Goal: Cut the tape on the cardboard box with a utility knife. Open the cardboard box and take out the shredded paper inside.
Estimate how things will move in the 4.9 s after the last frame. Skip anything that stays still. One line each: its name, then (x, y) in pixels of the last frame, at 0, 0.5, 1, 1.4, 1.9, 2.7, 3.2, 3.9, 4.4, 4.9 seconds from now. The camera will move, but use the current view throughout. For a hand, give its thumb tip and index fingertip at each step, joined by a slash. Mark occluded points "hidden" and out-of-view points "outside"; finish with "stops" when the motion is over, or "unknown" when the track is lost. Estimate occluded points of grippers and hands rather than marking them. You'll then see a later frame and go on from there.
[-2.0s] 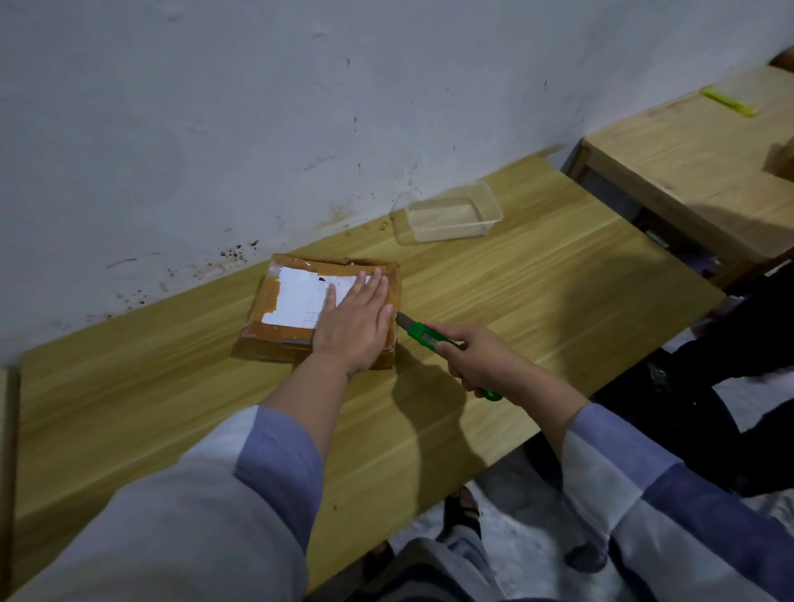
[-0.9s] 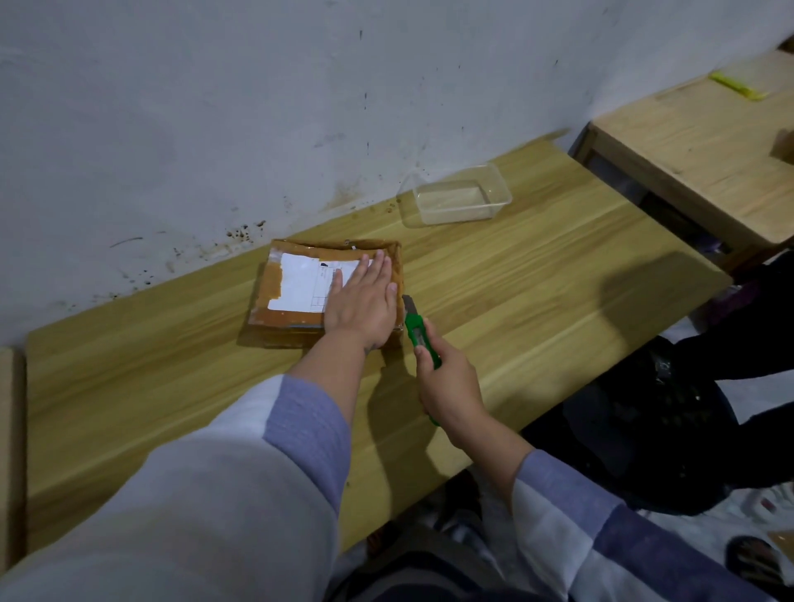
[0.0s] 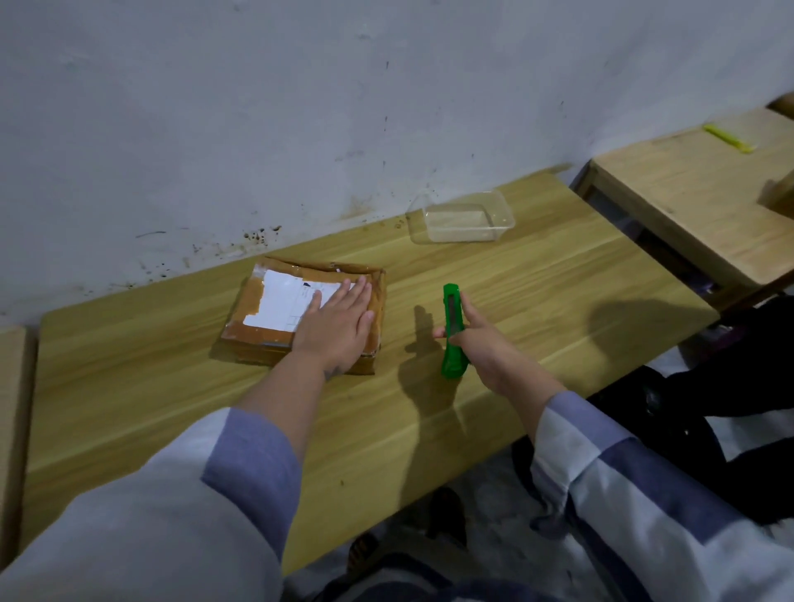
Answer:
brown cardboard box: (306, 314) (299, 317) (297, 312) (287, 309) (269, 322) (268, 357) (264, 361) (250, 337) (255, 355) (245, 359)
green utility knife: (453, 330) (428, 281) (415, 275) stops
left hand: (368, 308)/(367, 278) (387, 325)/(364, 279) (383, 324)/(366, 279) (304, 359)/(273, 314) (243, 370)/(194, 346) (234, 354)/(169, 337) (244, 397)/(173, 345) (140, 303)/(133, 308) (162, 341)/(147, 322) (244, 412)/(201, 332)
right hand: (447, 338)/(459, 292) (421, 290)/(432, 272) (348, 255)/(345, 257) (337, 286)/(323, 257) (302, 287)/(302, 255) (323, 367)/(320, 311) (314, 339)/(316, 340) (258, 237)/(251, 172) (275, 294)/(275, 271) (271, 392)/(241, 324)

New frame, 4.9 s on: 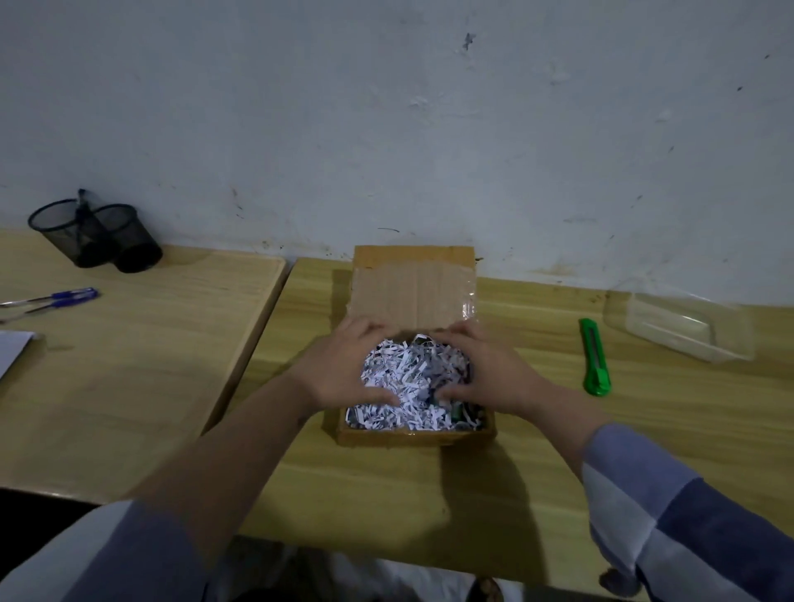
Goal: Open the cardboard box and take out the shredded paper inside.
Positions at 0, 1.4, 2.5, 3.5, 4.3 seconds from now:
white shredded paper: (413, 385) (414, 366) (631, 449) (659, 435) (659, 435)
left hand: (404, 400)/(398, 320) (411, 356)/(420, 334) (640, 473)/(646, 388) (424, 382)/(399, 330) (395, 430)/(346, 337)
right hand: (430, 396)/(429, 328) (415, 370)/(424, 339) (675, 481)/(656, 397) (463, 369)/(437, 344) (388, 388)/(369, 363)

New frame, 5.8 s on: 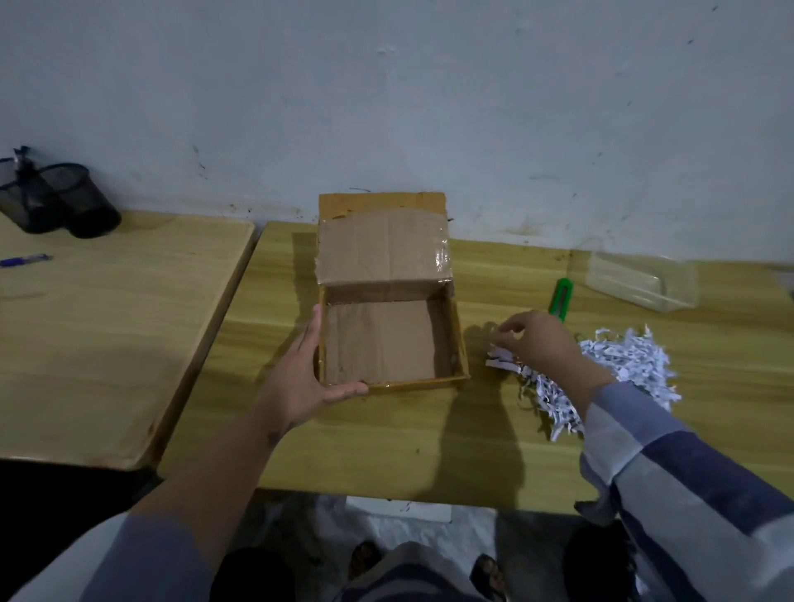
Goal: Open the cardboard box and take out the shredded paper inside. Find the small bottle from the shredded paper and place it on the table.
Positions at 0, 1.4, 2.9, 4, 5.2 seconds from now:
small green bottles with blue caps: hidden hidden hidden (672, 376) (727, 332)
left hand: (371, 387)/(316, 299) (370, 381)/(319, 298) (640, 398)/(643, 369) (617, 409)/(605, 352) (622, 417)/(614, 353)
right hand: (496, 335)/(501, 334) (385, 320)/(392, 321) (676, 395)/(656, 385) (645, 395)/(663, 352) (721, 339)/(726, 310)

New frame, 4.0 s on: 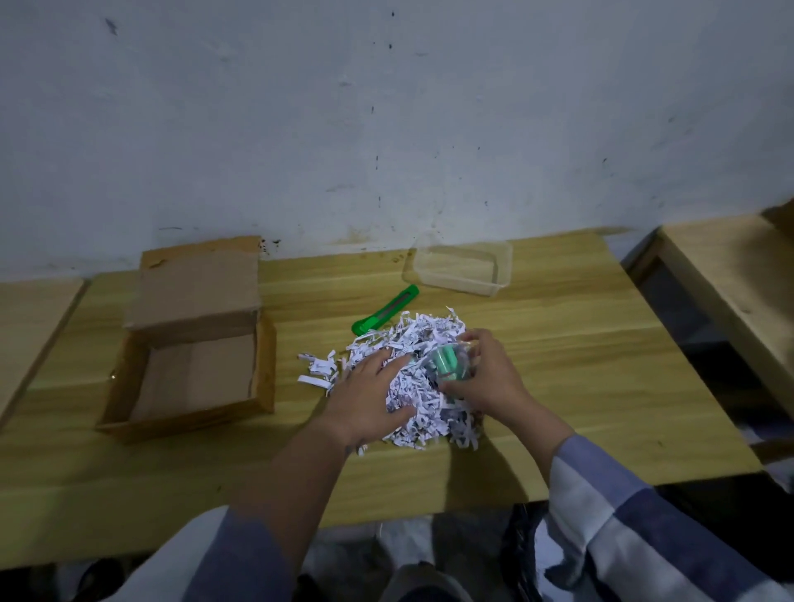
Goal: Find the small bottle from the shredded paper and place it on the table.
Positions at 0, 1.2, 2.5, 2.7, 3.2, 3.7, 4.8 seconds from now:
small green bottles with blue caps: (448, 364) (523, 307) stops
bundle of mint green and red cosmetic tubes: hidden hidden (406, 364) (409, 365) (417, 367) (423, 371) (422, 341)
left hand: (416, 404)/(409, 349) (429, 410)/(425, 347) (390, 408)/(366, 345) (391, 408)/(370, 346) (398, 413)/(382, 351) (398, 414)/(383, 352) (400, 329)/(396, 317)
right hand: (439, 385)/(458, 338) (526, 314)/(530, 285) (406, 375)/(398, 351) (406, 362)/(399, 357) (428, 363)/(416, 349) (421, 381)/(415, 346) (438, 364)/(441, 314)

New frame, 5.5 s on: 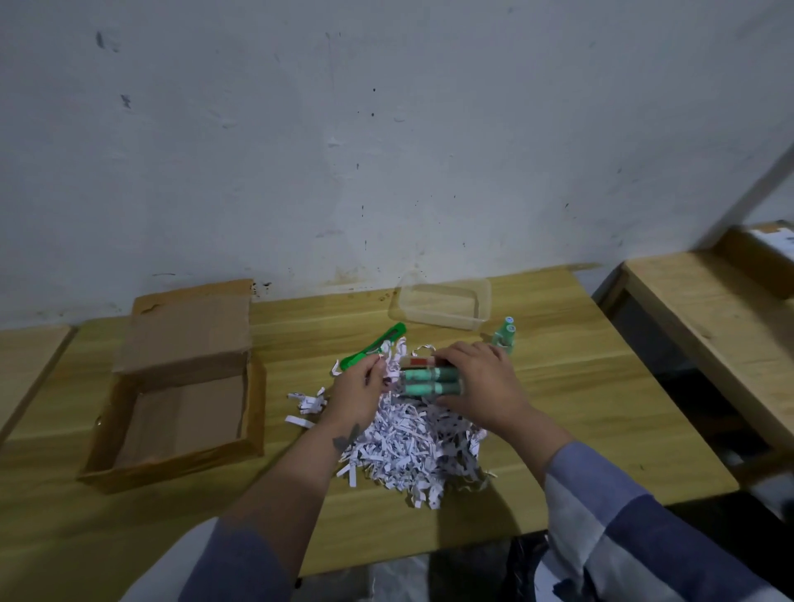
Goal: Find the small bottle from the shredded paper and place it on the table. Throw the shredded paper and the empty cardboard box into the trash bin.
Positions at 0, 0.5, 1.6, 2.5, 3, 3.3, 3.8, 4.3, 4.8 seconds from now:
white shredded paper: (407, 432) (407, 432) (405, 433) (414, 415) (436, 423) (524, 435) outside outside outside
bundle of mint green and red cosmetic tubes: (429, 377) (537, 377) (542, 369) stops
left hand: (383, 360)/(392, 359) (429, 417)/(417, 387) (381, 397)/(363, 368) (413, 448)/(411, 365) (421, 444)/(426, 387) (503, 479)/(510, 405) outside/(706, 573) outside/(588, 580) outside/(628, 595)
right hand: (432, 396)/(432, 350) (523, 385)/(546, 379) (419, 375)/(425, 354) (422, 450)/(426, 369) (462, 448)/(460, 396) (552, 487)/(556, 428) outside outside outside

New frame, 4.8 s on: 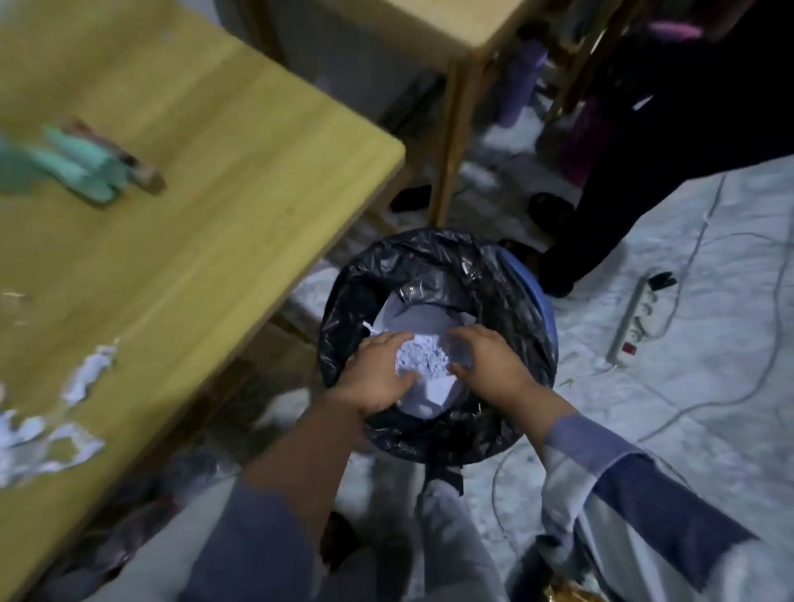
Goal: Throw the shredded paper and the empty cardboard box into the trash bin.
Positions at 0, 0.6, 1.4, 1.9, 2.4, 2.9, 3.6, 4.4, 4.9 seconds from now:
left hand: (417, 370)/(410, 329) (139, 408)/(155, 330) outside outside (73, 307)/(100, 251) (109, 278)/(123, 198) (88, 291)/(65, 224) (113, 294)/(87, 230) outside
right hand: (447, 364)/(446, 330) (180, 401)/(176, 324) outside outside (131, 282)/(157, 233) (195, 238)/(194, 172) (279, 240)/(280, 252) (335, 260)/(332, 240) outside

